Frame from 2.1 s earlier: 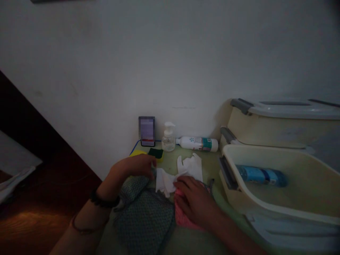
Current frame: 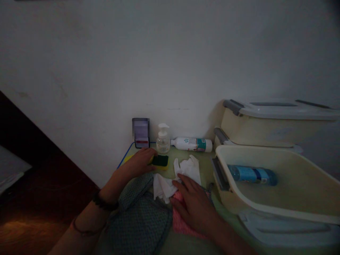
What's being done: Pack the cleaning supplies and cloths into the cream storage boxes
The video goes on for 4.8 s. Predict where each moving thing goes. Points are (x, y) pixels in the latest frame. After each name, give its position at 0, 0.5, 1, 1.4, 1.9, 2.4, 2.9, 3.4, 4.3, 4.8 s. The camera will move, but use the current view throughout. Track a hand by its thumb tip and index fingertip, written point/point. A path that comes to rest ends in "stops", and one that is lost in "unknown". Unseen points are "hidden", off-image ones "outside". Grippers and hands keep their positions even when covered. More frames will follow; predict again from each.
small yellow and green sponge: (160, 162) (161, 163) (174, 177) (175, 179) (174, 183) (176, 179) (176, 178) (176, 180) (174, 184) (175, 184)
left hand: (155, 169)/(158, 158) (158, 169)/(164, 159) (175, 187)/(175, 170) (173, 186)/(171, 171) (172, 188)/(171, 177) (175, 191)/(171, 170) (172, 185)/(170, 169) (171, 186)/(169, 173) (174, 191)/(172, 179) (173, 187)/(171, 181)
right hand: (173, 200)/(172, 183) (174, 200)/(172, 183) (184, 180)/(183, 167) (183, 181)/(181, 171) (181, 186)/(178, 175) (185, 178)/(180, 169) (179, 186)/(180, 171) (178, 190)/(179, 175) (178, 193)/(178, 179) (178, 190)/(179, 178)

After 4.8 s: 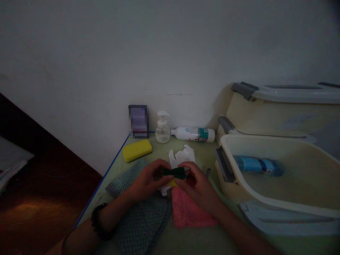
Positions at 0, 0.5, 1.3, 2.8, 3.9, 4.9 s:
small yellow and green sponge: (174, 174) (171, 167) (174, 168) (174, 172) (176, 168) (173, 161)
left hand: (172, 177)/(171, 171) (169, 174)/(168, 162) (170, 172)/(168, 156) (169, 175)/(172, 168) (171, 172)/(171, 162) (172, 176)/(179, 153)
right hand: (178, 180)/(179, 168) (180, 178)/(180, 165) (185, 172)/(184, 162) (181, 174)/(176, 171) (183, 177)/(181, 167) (177, 176)/(178, 171)

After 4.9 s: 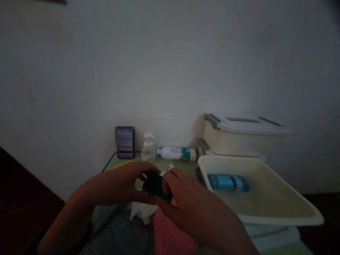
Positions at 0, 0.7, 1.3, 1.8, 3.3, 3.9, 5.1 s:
small yellow and green sponge: (155, 186) (167, 182) (183, 175) (228, 187) (216, 195) (219, 198) (219, 198)
large yellow and green sponge: (118, 166) (118, 166) (118, 166) (118, 166) (118, 166) (118, 166) (146, 191)
left hand: (154, 201)/(161, 176) (162, 187)/(171, 170) (176, 188)/(178, 163) (149, 166)/(152, 158) (185, 195)/(181, 200) (177, 187)/(176, 191) (154, 182)/(151, 186)
right hand: (159, 201)/(160, 196) (175, 189)/(171, 183) (191, 185)/(189, 177) (241, 198)/(224, 179) (224, 203)/(214, 185) (217, 172)/(213, 174) (157, 188)/(159, 172)

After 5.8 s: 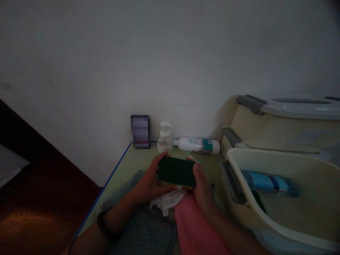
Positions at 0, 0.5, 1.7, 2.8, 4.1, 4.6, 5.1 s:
large yellow and green sponge: (176, 172) (174, 171) (176, 172) (177, 163) (177, 165) (177, 166) (173, 165)
left hand: (176, 189)/(168, 153) (173, 185)/(164, 159) (175, 184)/(167, 161) (167, 175)/(163, 154) (165, 166)/(159, 158) (164, 166)/(161, 161) (166, 166)/(158, 151)
right hand: (195, 166)/(186, 159) (180, 179)/(188, 156) (183, 184)/(188, 160) (186, 171)/(189, 160) (184, 172)/(188, 163) (185, 170)/(187, 163) (180, 173)/(181, 168)

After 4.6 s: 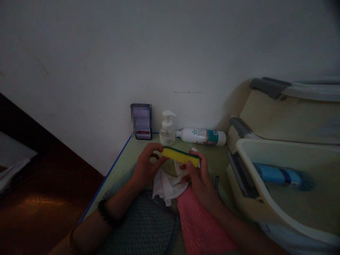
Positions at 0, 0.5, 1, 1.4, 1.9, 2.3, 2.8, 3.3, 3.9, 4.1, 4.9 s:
large yellow and green sponge: (181, 157) (177, 156) (176, 156) (166, 157) (174, 160) (174, 157) (179, 155) (181, 156) (180, 159) (178, 163) (177, 164)
left hand: (166, 156)/(163, 152) (169, 157)/(160, 141) (167, 160)/(163, 147) (159, 157)/(154, 151) (176, 176)/(172, 151) (175, 176)/(171, 146) (174, 175)/(173, 152) (175, 173)/(175, 153) (177, 174)/(171, 165) (178, 180)/(173, 147) (177, 176)/(174, 155)
right hand: (189, 161)/(190, 155) (184, 164)/(184, 159) (185, 164)/(190, 156) (179, 172)/(177, 169) (178, 170)/(181, 176) (179, 173)/(185, 152) (180, 171)/(188, 160) (178, 173)/(187, 151) (182, 168)/(180, 163) (180, 171)/(180, 168) (177, 174)/(184, 159)

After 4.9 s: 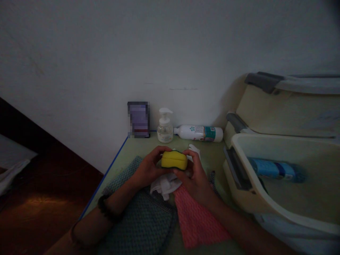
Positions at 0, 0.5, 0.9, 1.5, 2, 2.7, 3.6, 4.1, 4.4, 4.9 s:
left hand: (174, 172)/(171, 152) (173, 169)/(170, 160) (172, 167)/(172, 146) (173, 169)/(170, 148) (173, 172)/(172, 150) (172, 170)/(173, 157) (168, 159)/(167, 150) (170, 161)/(169, 153) (169, 161)/(168, 154) (172, 166)/(169, 155)
right hand: (175, 170)/(181, 155) (177, 170)/(180, 162) (177, 166)/(183, 154) (178, 169)/(183, 153) (172, 172)/(176, 153) (170, 174)/(173, 160) (170, 172)/(171, 157) (173, 169)/(176, 152) (174, 167)/(176, 157) (180, 161)/(181, 152)

